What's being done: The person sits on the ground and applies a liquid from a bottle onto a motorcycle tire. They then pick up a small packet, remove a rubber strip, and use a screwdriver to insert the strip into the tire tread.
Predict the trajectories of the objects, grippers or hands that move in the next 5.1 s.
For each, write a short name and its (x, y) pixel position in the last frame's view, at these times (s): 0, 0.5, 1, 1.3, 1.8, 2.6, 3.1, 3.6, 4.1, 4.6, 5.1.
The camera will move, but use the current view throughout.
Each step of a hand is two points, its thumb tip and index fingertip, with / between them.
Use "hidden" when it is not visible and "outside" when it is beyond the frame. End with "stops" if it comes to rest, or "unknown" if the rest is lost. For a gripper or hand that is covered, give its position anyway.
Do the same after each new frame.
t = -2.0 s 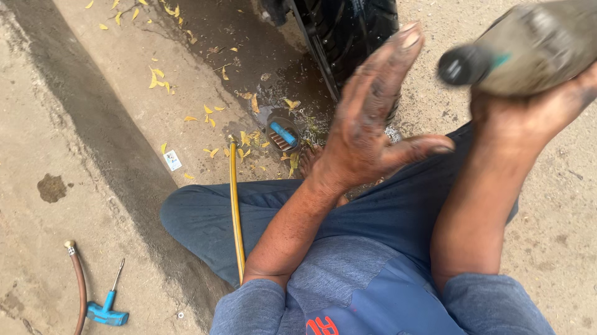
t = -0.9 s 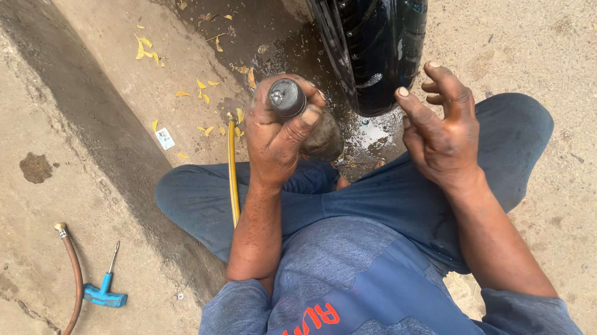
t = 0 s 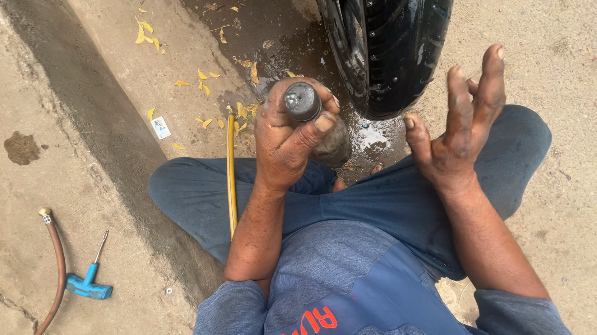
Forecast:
dirty plastic bottle with black cap: (317, 126) (323, 129) (325, 133) (323, 133) (316, 133) (475, 143) (542, 156) (526, 154) (537, 143) (542, 151) (547, 158)
black motorcycle tire and wheel: (390, 51) (390, 51) (390, 51) (390, 51) (390, 51) (390, 51) (390, 46) (382, 76) (399, 67) (408, 60) (410, 72)
left hand: (330, 121)/(320, 101) (337, 126)/(328, 104) (343, 130)/(335, 107) (342, 128)/(334, 106) (332, 137)/(322, 110) (353, 117)/(325, 65) (399, 126)/(363, 45) (342, 96)/(325, 27) (397, 130)/(368, 47) (422, 76)/(370, 3) (382, 68)/(366, 7)
right hand: (410, 113)/(449, 72) (417, 118)/(447, 74) (393, 100)/(415, 55) (397, 109)/(405, 71) (471, 95)/(464, 84) (401, 196)/(446, 145) (472, 184)/(524, 144) (467, 185)/(518, 144) (476, 173)/(540, 137) (484, 179)/(538, 139) (486, 183)/(543, 144)

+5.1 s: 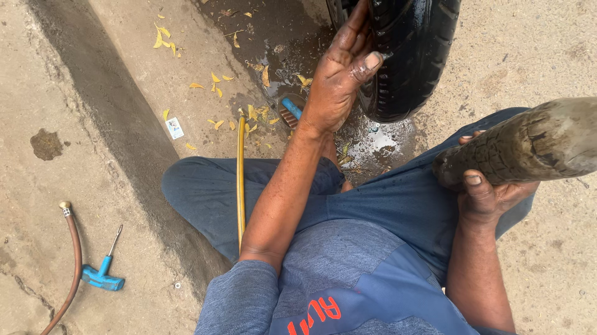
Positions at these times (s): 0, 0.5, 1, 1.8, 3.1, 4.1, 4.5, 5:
dirty plastic bottle with black cap: (527, 144) (520, 138) (521, 139) (524, 141) (511, 149) (512, 150) (507, 155) (509, 144)
black motorcycle tire and wheel: (403, 54) (401, 57) (390, 50) (386, 51) (375, 68) (377, 70) (374, 69) (372, 57)
left hand: (377, 60)/(362, 5) (384, 49)/(359, 4) (396, 96)/(355, 34) (347, 57)/(344, 10) (324, 34)/outside (364, 96)/(362, 48) (321, 37)/(332, 6) (337, 87)/(347, 58)
right hand: (473, 168)/(524, 133) (467, 165)/(517, 128) (469, 164)/(518, 129) (473, 165)/(519, 130) (468, 171)/(518, 138) (466, 171)/(515, 139) (462, 179)/(510, 141) (462, 169)/(507, 136)

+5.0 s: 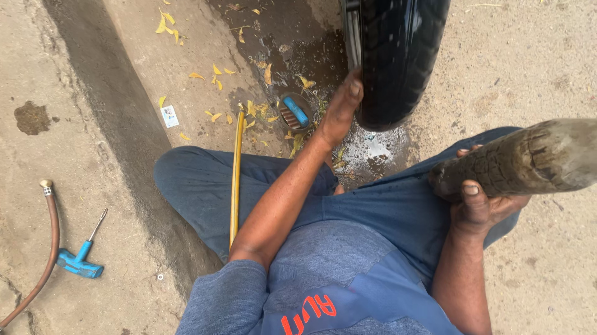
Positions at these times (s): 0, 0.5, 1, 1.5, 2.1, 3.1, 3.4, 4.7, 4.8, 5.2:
dirty plastic bottle with black cap: (521, 160) (524, 167) (520, 165) (517, 162) (507, 169) (531, 165) (510, 158) (547, 188) (552, 187) (557, 182)
black motorcycle tire and wheel: (396, 60) (403, 81) (400, 66) (392, 50) (392, 87) (425, 14) (386, 10) hidden hidden (444, 72)
left hand: (356, 87)/(366, 60) (351, 46)/(366, 22) (360, 88)/(367, 49) (379, 110)/(366, 44) (363, 54)/(369, 35) (371, 44)/(399, 10) outside unknown
right hand: (472, 180)/(518, 152) (478, 185)/(532, 154) (469, 184)/(513, 153) (462, 182)/(510, 153) (463, 185)/(511, 157) (464, 197)/(554, 170) (455, 197)/(523, 156) (518, 203)/(582, 175) (518, 201)/(588, 175) (502, 202)/(555, 168)

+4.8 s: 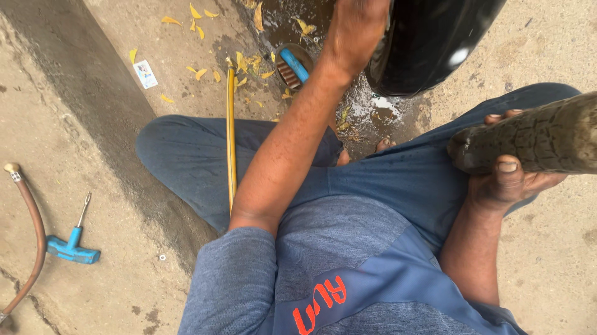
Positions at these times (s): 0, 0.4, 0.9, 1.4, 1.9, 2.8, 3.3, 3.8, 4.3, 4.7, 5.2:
dirty plastic bottle with black cap: (536, 138) (545, 132) (551, 125) (556, 125) (558, 125) (547, 136) (545, 129) (561, 120) (551, 127) stops
black motorcycle tire and wheel: hidden (435, 15) outside outside outside (434, 15) outside outside outside stops
right hand: (504, 155)/(571, 122) (490, 158)/(541, 117) (487, 151)/(534, 112) (490, 152)/(530, 115) (487, 153)/(528, 116) (499, 159)/(549, 115) (485, 158)/(526, 116) (494, 151)/(535, 110) (491, 156)/(531, 117) (503, 151)/(543, 111) (505, 153)/(545, 113)

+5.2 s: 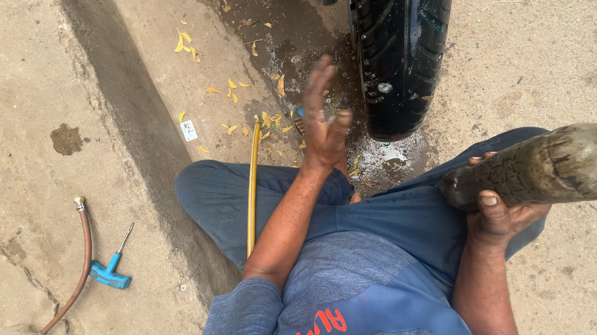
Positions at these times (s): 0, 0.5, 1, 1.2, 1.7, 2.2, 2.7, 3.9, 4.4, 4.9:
dirty plastic bottle with black cap: (532, 168) (534, 166) (528, 162) (525, 159) (530, 162) (521, 167) (531, 165) (535, 168) (539, 169) (515, 155)
black motorcycle tire and wheel: (401, 63) (396, 48) (413, 64) (412, 67) (406, 63) (363, 74) (364, 64) (368, 56) (378, 43) (398, 84)
left hand: (351, 120)/(334, 70) (393, 143)/(375, 71) (352, 74)/(357, 27) (366, 102)/(366, 44) (417, 116)/(372, 35) (390, 62)/(363, 12) (374, 85)/(365, 13) (379, 79)/(365, 3) (353, 54)/(352, 1) (380, 119)/(373, 62)
right hand: (487, 189)/(531, 155) (487, 188)/(530, 156) (484, 182)/(529, 152) (483, 181)/(530, 151) (484, 184)/(533, 153) (470, 192)/(511, 156) (474, 190)/(513, 155) (473, 190)/(513, 156) (473, 190)/(516, 158) (475, 176)/(526, 145)

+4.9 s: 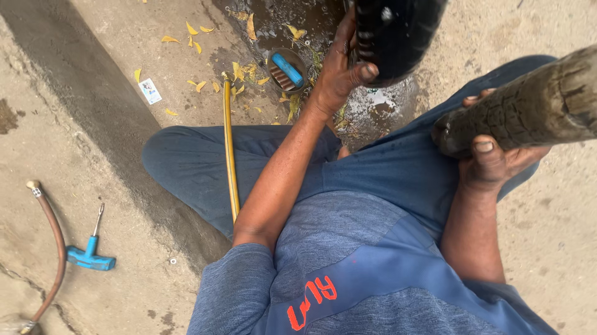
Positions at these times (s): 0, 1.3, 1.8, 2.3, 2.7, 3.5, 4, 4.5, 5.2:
dirty plastic bottle with black cap: (527, 108) (524, 111) (532, 126) (531, 122) (538, 118) (545, 115) (541, 112) (535, 115) (539, 99)
black motorcycle tire and wheel: (396, 39) (384, 39) (400, 41) (402, 31) (400, 16) (403, 11) (387, 10) (392, 31) (378, 34)
left hand: (371, 78)/(357, 5) (327, 15)/outside outside (339, 14)/outside outside (395, 61)/outside (388, 75)/outside (327, 36)/outside outside
right hand: (482, 136)/(539, 93) (481, 141)/(540, 102) (491, 150)/(550, 106) (481, 148)/(534, 104) (483, 147)/(533, 105) (485, 145)/(529, 102) (480, 145)/(524, 101) (486, 143)/(539, 98) (486, 135)/(550, 92)

